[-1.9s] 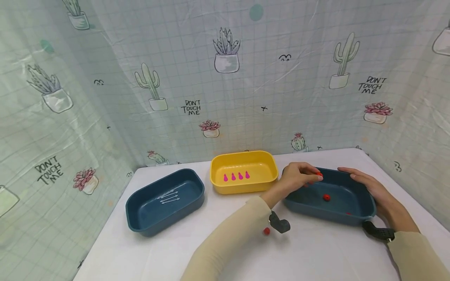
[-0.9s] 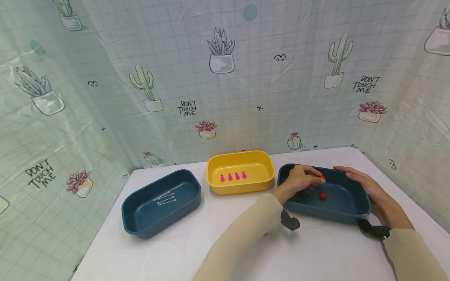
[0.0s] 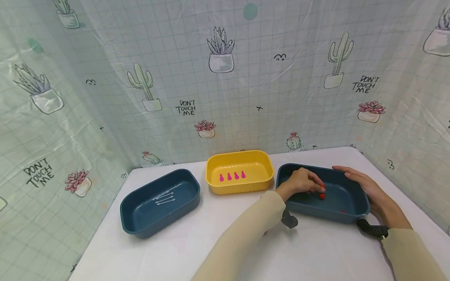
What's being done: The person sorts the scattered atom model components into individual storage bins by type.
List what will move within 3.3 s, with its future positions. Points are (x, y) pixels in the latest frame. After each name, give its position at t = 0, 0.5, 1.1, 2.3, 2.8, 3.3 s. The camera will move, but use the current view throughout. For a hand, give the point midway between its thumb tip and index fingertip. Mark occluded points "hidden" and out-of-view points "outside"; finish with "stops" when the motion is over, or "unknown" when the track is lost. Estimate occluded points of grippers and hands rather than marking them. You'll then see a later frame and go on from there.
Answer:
left hand: (323, 189) (321, 190) (319, 191) (324, 184) (322, 180) (309, 180)

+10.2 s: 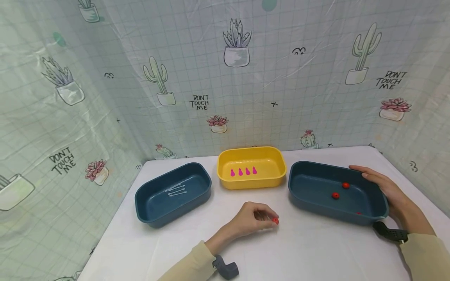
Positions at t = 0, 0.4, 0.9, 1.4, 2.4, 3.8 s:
small red atom ball: (276, 221) (275, 220) (276, 219) (276, 217) (279, 189) (314, 166)
left hand: (276, 223) (276, 222) (276, 221) (276, 218) (279, 191) (315, 166)

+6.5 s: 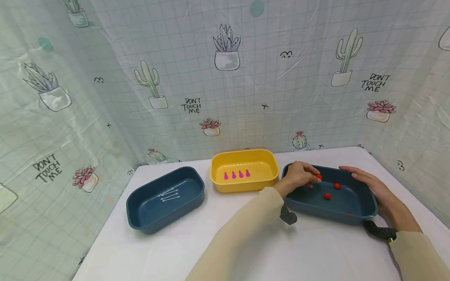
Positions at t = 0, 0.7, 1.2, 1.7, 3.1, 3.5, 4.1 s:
small red atom ball: (319, 177) (319, 178) (318, 179) (318, 185) (321, 188) stops
left hand: (320, 179) (320, 179) (319, 180) (319, 187) (306, 186) (269, 197) (233, 183)

